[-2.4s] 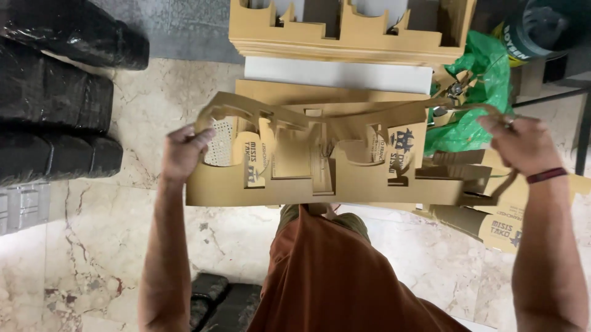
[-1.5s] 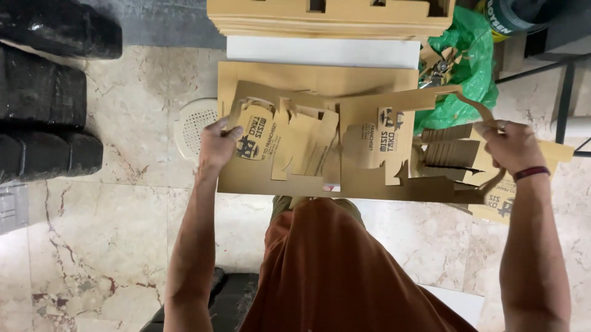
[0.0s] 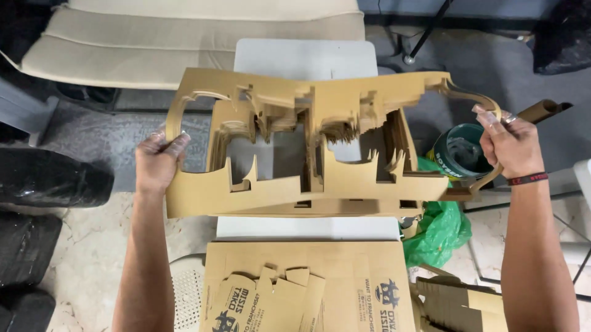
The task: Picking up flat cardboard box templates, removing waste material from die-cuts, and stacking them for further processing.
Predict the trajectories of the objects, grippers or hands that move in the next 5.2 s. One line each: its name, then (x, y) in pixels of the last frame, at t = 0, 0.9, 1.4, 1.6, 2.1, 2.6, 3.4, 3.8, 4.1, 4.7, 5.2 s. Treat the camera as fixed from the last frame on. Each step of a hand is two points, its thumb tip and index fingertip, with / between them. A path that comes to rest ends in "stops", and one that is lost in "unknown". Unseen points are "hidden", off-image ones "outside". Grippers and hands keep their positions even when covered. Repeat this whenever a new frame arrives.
die-cut cardboard waste frame: (319, 143) (310, 151) (312, 154) (312, 154) (314, 167) stops
bunch of cut-out box templates: (270, 302) (270, 302) (270, 302) (270, 302) (274, 316) (272, 312) (274, 327) (296, 331) outside (287, 321) outside
left hand: (186, 137)/(180, 146) (235, 164)/(197, 136) (235, 219)/(249, 182) (236, 224)/(251, 179) outside/(206, 316) outside (285, 313)/(278, 278) outside/(243, 310) outside outside/(233, 314) outside
right hand: (483, 113)/(474, 112) (390, 173)/(410, 153) (384, 220)/(383, 194) (383, 219)/(381, 192) outside/(358, 317) outside/(307, 306) outside outside outside outside outside

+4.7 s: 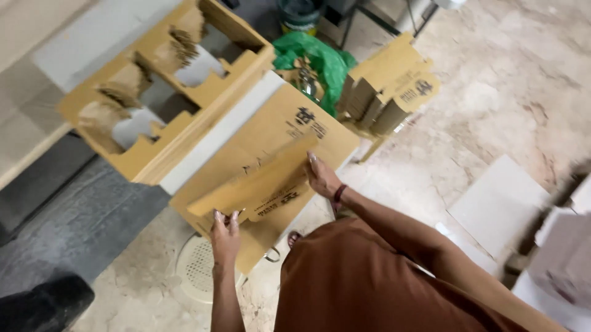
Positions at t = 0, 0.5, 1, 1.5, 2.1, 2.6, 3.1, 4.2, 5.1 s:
bunch of cut-out box templates: (263, 189) (389, 120) (393, 78) (393, 79) (398, 77) stops
bunch of printed die-cut cardboard sheets: (268, 143) (268, 143) (268, 143) (268, 143) (268, 143) (263, 164) (260, 167) (266, 173) (253, 170)
left hand: (235, 213)/(220, 210) (369, 129)/(354, 124) (393, 101)/(369, 99) (383, 112)/(376, 110) (256, 219)/(232, 225) (223, 244)/(217, 245) (219, 242)/(214, 244) (196, 201)/(182, 195) (179, 201)/(186, 206)
right hand: (306, 169)/(307, 153) (419, 97)/(419, 90) (426, 65)/(421, 61) (433, 68)/(425, 67) (346, 131)/(350, 125) (338, 138)/(345, 133) (340, 139)/(340, 135) (345, 146)/(353, 135) (339, 144)/(347, 136)

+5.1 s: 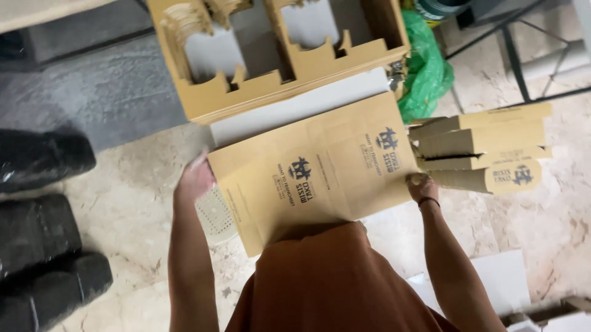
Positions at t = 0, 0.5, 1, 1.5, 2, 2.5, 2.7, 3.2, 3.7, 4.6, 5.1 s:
bunch of printed die-cut cardboard sheets: (316, 171) (314, 176) (329, 175) (337, 176) (334, 176) (324, 177) (322, 174) (315, 174) (322, 173) (323, 192) (321, 192)
left hand: (233, 168)/(234, 171) (256, 235)/(259, 228) (286, 225)/(257, 226) (327, 231)/(296, 227) (305, 229)/(282, 225) (228, 245)/(236, 240) (239, 249)/(249, 243) (253, 239)/(252, 233) (246, 241)/(245, 235) (254, 263)/(252, 259) (247, 261)/(241, 254)
right hand: (405, 181)/(415, 176) (406, 179)/(417, 175) (403, 179)/(412, 174) (401, 181)/(411, 171) (405, 180)/(412, 169) (407, 182)/(414, 170) (407, 179)/(418, 170) (377, 222)/(364, 233) (410, 215)/(370, 207) (408, 214)/(405, 209) (419, 213)/(419, 209)

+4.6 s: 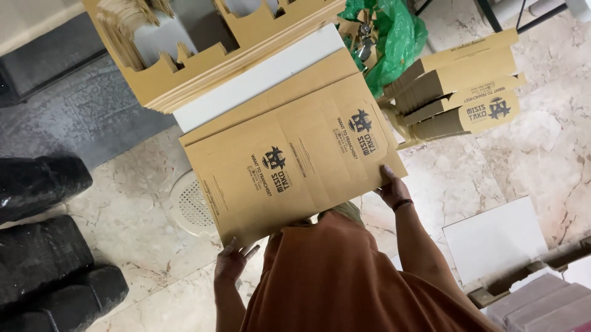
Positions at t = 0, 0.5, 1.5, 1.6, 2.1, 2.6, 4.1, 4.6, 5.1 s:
bunch of printed die-cut cardboard sheets: (294, 159) (293, 160) (297, 161) (296, 160) (292, 153) (284, 147) (292, 152) (293, 156) (294, 150)
left hand: (237, 239)/(236, 235) (231, 238)/(226, 233) (228, 233)/(227, 231) (226, 234)/(222, 229) (241, 230)/(210, 224) (369, 133)/(331, 109) (354, 140)/(357, 113) (360, 138)/(359, 117) (362, 141)/(359, 114)
right hand: (383, 167)/(383, 163) (396, 164)/(397, 161) (380, 157)/(377, 159) (384, 153)/(384, 151) (378, 141)/(377, 141) (371, 141)/(385, 149) (346, 97)/(358, 110) (337, 93)/(349, 99) (349, 83)/(354, 92)

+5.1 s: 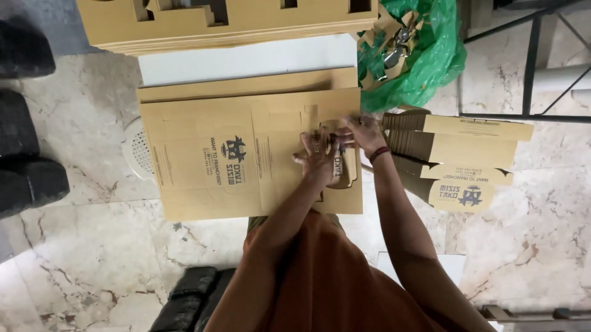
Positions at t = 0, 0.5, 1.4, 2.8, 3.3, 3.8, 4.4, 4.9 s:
bunch of printed die-cut cardboard sheets: (253, 155) (259, 151) (262, 162) (271, 153) (274, 155) (272, 157) (268, 148) (270, 152)
left hand: (327, 172)/(338, 143) (250, 134)/(297, 133) (250, 146)/(261, 113) (267, 195)/(302, 179) (281, 186)/(304, 180) (288, 188)/(317, 170) (315, 190)/(328, 151) (311, 173)/(335, 157)
right hand: (333, 118)/(338, 125) (356, 177)/(364, 179) (253, 203)/(249, 197) (272, 205)/(265, 215) (287, 209)/(284, 211) (301, 206)/(288, 206) (302, 191)/(295, 194) (315, 191)/(305, 188)

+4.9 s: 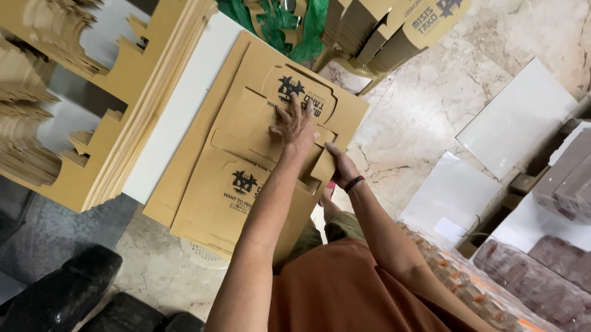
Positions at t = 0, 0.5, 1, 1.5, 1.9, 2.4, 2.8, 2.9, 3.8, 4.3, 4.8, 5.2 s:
bunch of printed die-cut cardboard sheets: (263, 152) (263, 153) (264, 153) (262, 148) (266, 152) (265, 158) (269, 160) (267, 164) (261, 183) (259, 186) (260, 182) (261, 180)
left hand: (307, 133)/(309, 101) (317, 137)/(309, 101) (319, 136)/(310, 99) (321, 137)/(310, 99) (313, 137)/(312, 110) (208, 176)/(182, 171) (206, 179)/(191, 167) (208, 181)/(194, 169) (185, 219)/(181, 202) (190, 226)/(175, 206) (259, 264)/(272, 232) (263, 262)/(276, 228)
right hand: (324, 141)/(320, 149) (314, 137)/(322, 143) (322, 137)/(317, 142) (323, 135)/(323, 134) (318, 147)/(321, 152) (301, 205)/(305, 213) (275, 239)/(282, 241) (271, 244)/(277, 245) (266, 269)/(275, 261) (269, 272)/(271, 264) (276, 261)/(283, 255) (275, 261)/(279, 260)

